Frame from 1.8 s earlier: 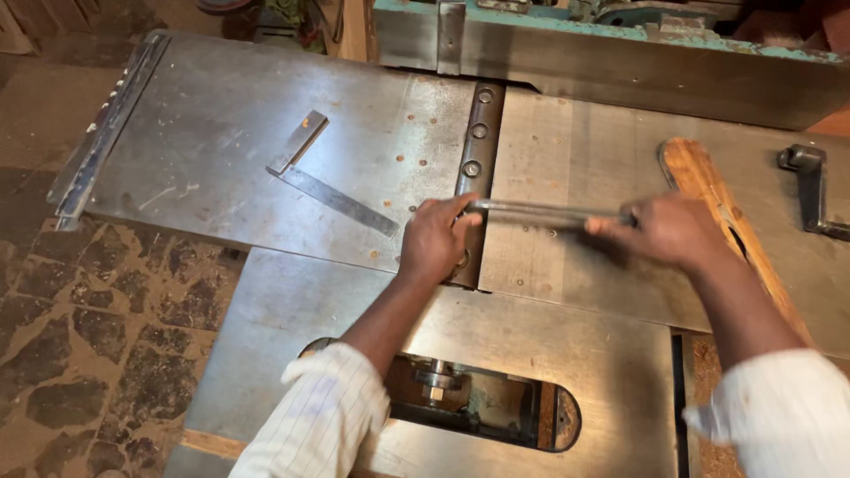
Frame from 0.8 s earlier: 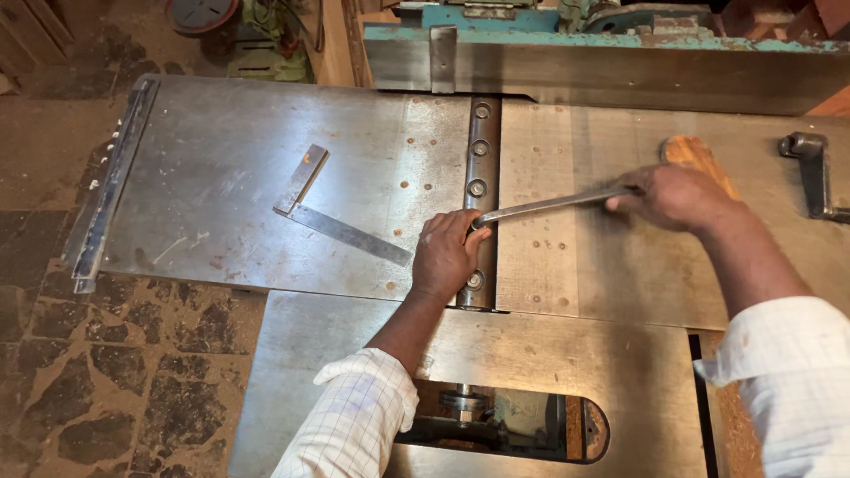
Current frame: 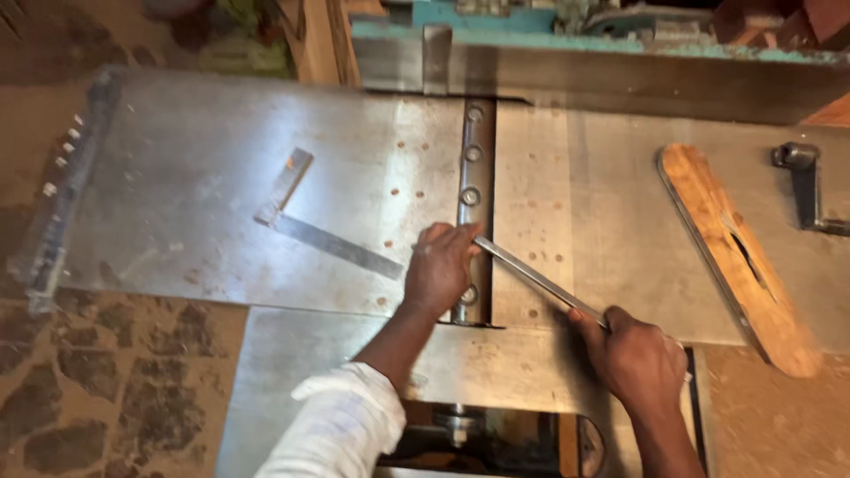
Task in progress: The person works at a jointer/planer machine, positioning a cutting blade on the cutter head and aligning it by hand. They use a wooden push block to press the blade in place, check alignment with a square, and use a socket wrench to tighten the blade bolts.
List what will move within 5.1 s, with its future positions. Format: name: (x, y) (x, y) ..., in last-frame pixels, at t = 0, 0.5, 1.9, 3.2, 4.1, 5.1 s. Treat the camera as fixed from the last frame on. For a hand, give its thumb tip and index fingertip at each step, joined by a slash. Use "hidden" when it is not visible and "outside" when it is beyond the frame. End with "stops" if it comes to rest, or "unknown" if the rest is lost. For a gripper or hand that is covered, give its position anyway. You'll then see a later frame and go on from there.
long metal wrench: (547, 287) (559, 211) (559, 243) (526, 241) (559, 247) (513, 288)
left hand: (480, 249)/(480, 225) (477, 242)/(470, 218) (502, 235)/(485, 218) (478, 207)/(478, 189) (484, 213)/(483, 185) (474, 212)/(485, 186)
right hand: (574, 318)/(611, 341) (602, 222)/(633, 219) (578, 248)/(627, 259) (545, 297)/(575, 315) (600, 308)/(630, 321) (536, 362)/(533, 357)

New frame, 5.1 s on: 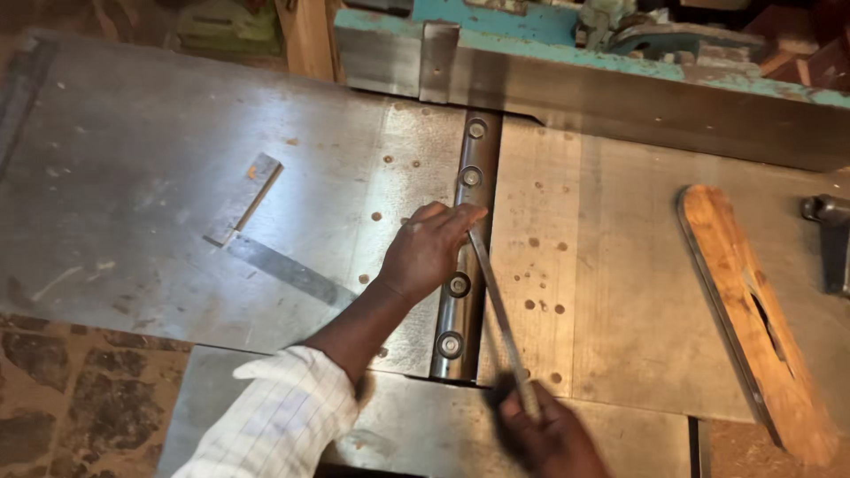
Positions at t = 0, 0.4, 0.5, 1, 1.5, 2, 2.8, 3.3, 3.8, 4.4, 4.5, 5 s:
long metal wrench: (502, 323) (567, 203) (565, 191) (557, 239) (562, 213) (563, 243) (570, 178) (572, 204) (562, 201) (536, 244) (538, 245) (576, 147)
left hand: (467, 236)/(481, 208) (484, 223)/(468, 196) (483, 221)/(466, 197) (485, 229)/(473, 204) (490, 216)/(477, 194) (488, 209)/(485, 187) (483, 170)/(478, 148) (481, 164)/(477, 143) (485, 175)/(477, 156) (480, 181)/(486, 156) (481, 183)/(487, 159) (493, 172)/(469, 156)
right hand: (520, 401)/(517, 393) (642, 215)/(647, 201) (632, 201)/(639, 187) (582, 262)/(613, 264) (579, 227)/(639, 234) (572, 259)/(612, 277) (587, 200)/(623, 209) (643, 252)/(643, 254) (604, 237)/(626, 238) (554, 295)/(576, 323) (559, 303)/(580, 317) (646, 150)/(650, 133)

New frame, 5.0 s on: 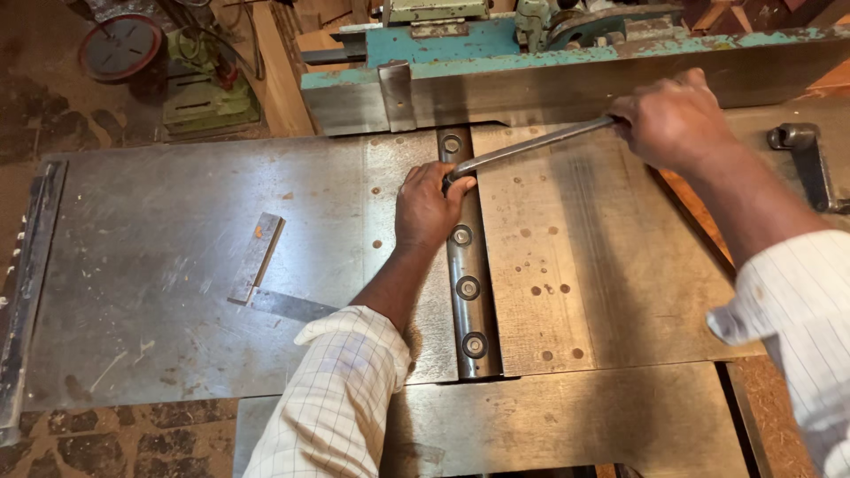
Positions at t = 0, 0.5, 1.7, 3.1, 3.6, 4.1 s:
long metal wrench: (545, 139) (537, 147) (550, 155) (536, 143) (514, 187) (511, 205)
left hand: (474, 181)/(449, 172) (474, 187)/(453, 175) (466, 169)/(458, 151) (459, 142)/(451, 124) (447, 138)/(446, 116) (459, 144)/(453, 125)
right hand: (610, 126)/(610, 110) (570, 153)/(587, 133) (527, 171)/(606, 150) (566, 171)/(606, 180) (578, 249)/(579, 236) (535, 267)/(558, 269)

